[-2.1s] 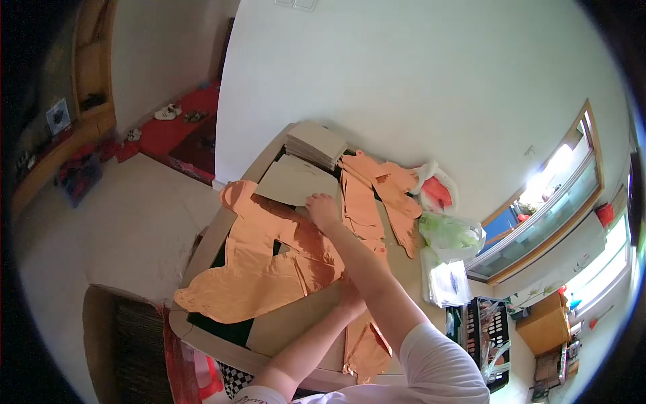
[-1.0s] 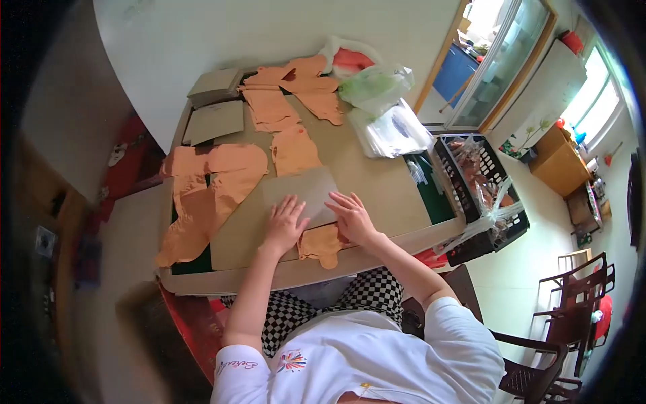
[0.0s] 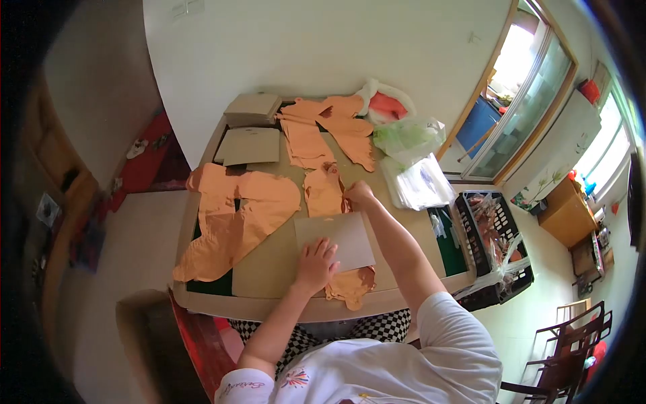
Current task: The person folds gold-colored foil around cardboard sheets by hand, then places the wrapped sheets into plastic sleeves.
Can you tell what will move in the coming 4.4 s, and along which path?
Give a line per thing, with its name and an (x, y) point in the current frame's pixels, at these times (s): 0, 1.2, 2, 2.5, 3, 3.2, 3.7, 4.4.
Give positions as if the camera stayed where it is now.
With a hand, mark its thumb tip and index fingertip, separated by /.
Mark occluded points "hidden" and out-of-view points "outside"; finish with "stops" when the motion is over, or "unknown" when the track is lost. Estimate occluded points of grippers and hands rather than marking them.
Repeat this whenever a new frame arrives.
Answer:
rose-gold foil balloon: (329, 202) (346, 257) (352, 254) (347, 255) stops
left hand: (336, 264)/(334, 246) (337, 268)/(334, 249) (319, 261)/(316, 244) (310, 237)/(309, 226) (326, 242)/(322, 226) (322, 239)/(315, 223) (330, 238)/(320, 220) (330, 239)/(319, 221)
right hand: (344, 195)/(348, 195) (336, 221)/(331, 211) (340, 239)/(332, 228) (338, 239)/(330, 230) (336, 232)/(331, 219) (333, 235)/(328, 222) (333, 236)/(329, 221) (364, 242)/(363, 224)

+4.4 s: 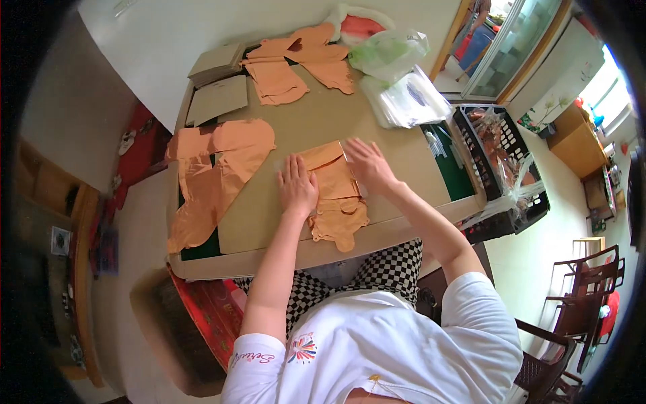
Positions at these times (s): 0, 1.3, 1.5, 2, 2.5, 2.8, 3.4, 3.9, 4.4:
grey cardboard sheet with hang slot: (323, 184) (318, 179) (345, 173) (401, 178) (344, 195) (341, 192) (346, 207) (349, 210) (346, 204)
rose-gold foil balloon: (331, 192) (325, 180) (322, 171) (323, 172) (317, 156) (317, 153) (319, 160) stops
left hand: (312, 174)/(297, 157) (308, 161)/(293, 146) (306, 159)/(291, 143) (356, 200)/(352, 182) (351, 213)/(351, 199) (355, 220)/(355, 209) (344, 188)/(345, 175) (350, 186)/(349, 170) (298, 143)/(285, 145)
right hand: (349, 171)/(346, 151) (350, 162)/(349, 166) (374, 167)/(374, 172) (437, 186)/(433, 186) (383, 185)/(384, 167) (352, 190)/(347, 172) (358, 204)/(353, 185) (349, 219)/(345, 199) (349, 216)/(344, 197)

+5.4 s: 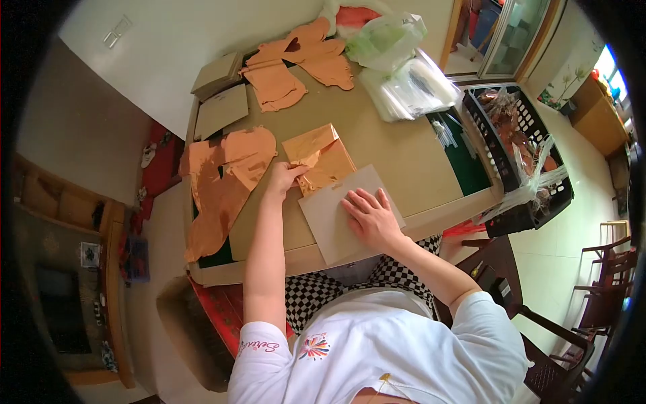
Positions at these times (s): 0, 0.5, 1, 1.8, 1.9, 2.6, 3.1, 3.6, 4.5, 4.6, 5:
rose-gold foil balloon: (319, 159) (316, 152) (312, 150) (334, 190) (334, 191) (331, 197) (334, 197) (331, 198) (334, 196) (333, 196) (329, 200)
left hand: (307, 167)/(306, 168) (303, 165)/(304, 164) (302, 163)/(304, 158) (312, 197)/(313, 193) (313, 202)/(316, 196) (306, 199)/(300, 180) (319, 182)/(310, 163) (324, 197)/(304, 178) (323, 201)/(302, 179) stops
right hand: (351, 220)/(347, 200) (346, 215)/(342, 196) (341, 209)/(335, 190) (339, 208)/(335, 189) (340, 209)/(335, 191) (337, 182)/(330, 165) (340, 186)/(334, 169) (339, 187)/(332, 169) (357, 161)/(359, 157) (353, 160)/(353, 157) (335, 190)/(333, 167)

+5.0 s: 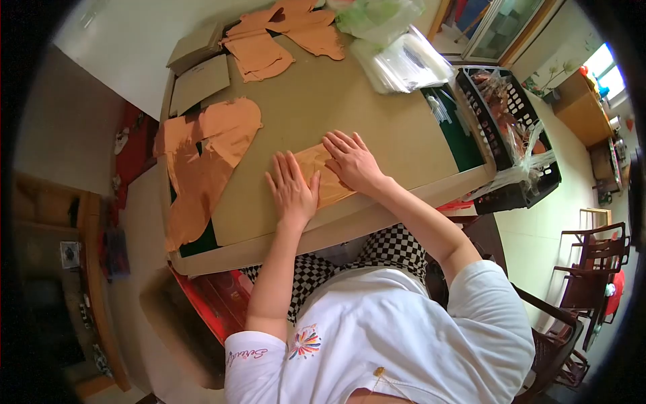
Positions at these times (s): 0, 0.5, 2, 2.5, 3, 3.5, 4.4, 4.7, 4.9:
grey cardboard sheet with hang slot: (327, 182) (327, 182) (363, 135) (322, 173) stops
left hand: (315, 174)/(286, 153) (332, 159)/(318, 139) (321, 172)/(299, 149) (319, 168)/(298, 147) (287, 148)/(283, 140) (288, 151)/(285, 156) (286, 159)/(280, 149) (282, 163)/(278, 153) (285, 162)/(284, 153)
right hand: (328, 163)/(325, 138) (333, 165)/(327, 140) (393, 99)/(393, 97) (329, 149)/(325, 136) (322, 163)/(317, 143) (322, 163)/(316, 143) (319, 170)/(309, 148) stops

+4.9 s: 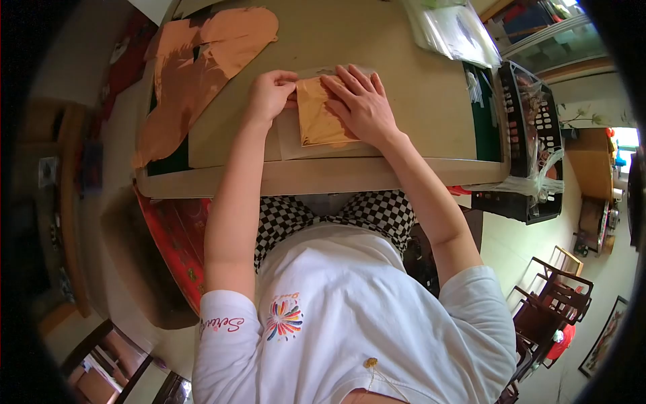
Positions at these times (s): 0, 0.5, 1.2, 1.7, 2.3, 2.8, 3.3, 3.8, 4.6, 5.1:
rose-gold foil balloon: (328, 109) (328, 109) (329, 109) (332, 110) (326, 110) (335, 109) (343, 106) (348, 105) (348, 110) (347, 113)
left hand: (294, 84)/(295, 75) (295, 84)/(298, 79) (298, 77)/(299, 74) (314, 92)/(311, 75) (325, 114)/(308, 81) (324, 114)/(308, 81) (325, 112)/(309, 79) (344, 105)/(347, 78) stops
right hand: (330, 103)/(327, 77) (329, 104)/(327, 75) (330, 103)/(326, 77) (331, 103)/(326, 78) (330, 100)/(325, 77) (358, 94)/(358, 72) (381, 93)/(381, 76) (379, 91)/(375, 74) (369, 92)/(365, 78) (364, 73)/(364, 70)

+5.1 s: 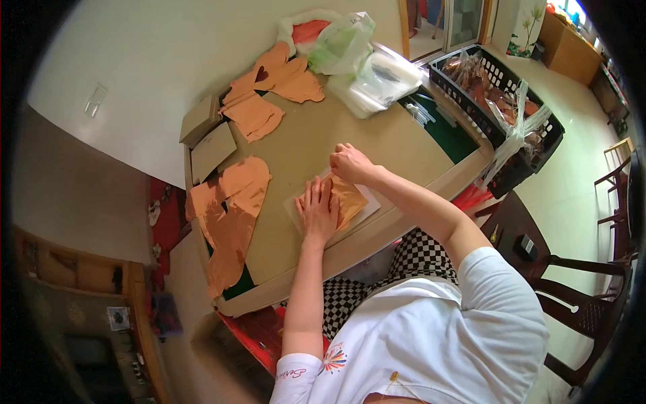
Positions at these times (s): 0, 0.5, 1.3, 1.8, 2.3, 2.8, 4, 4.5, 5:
rose-gold foil balloon: (340, 202) (342, 201) (336, 206) (329, 206) (330, 202) (330, 203) (324, 201) stops
left hand: (335, 200)/(327, 180) (335, 200)/(323, 180) (336, 198)/(322, 180) (312, 213)/(294, 198) (340, 230)/(335, 204) (318, 217)/(323, 195) (309, 195)/(311, 185) (309, 195)/(311, 184) (306, 194)/(307, 190)
right hand: (335, 168)/(335, 166) (334, 170)/(335, 169) (337, 193)/(330, 173) stops

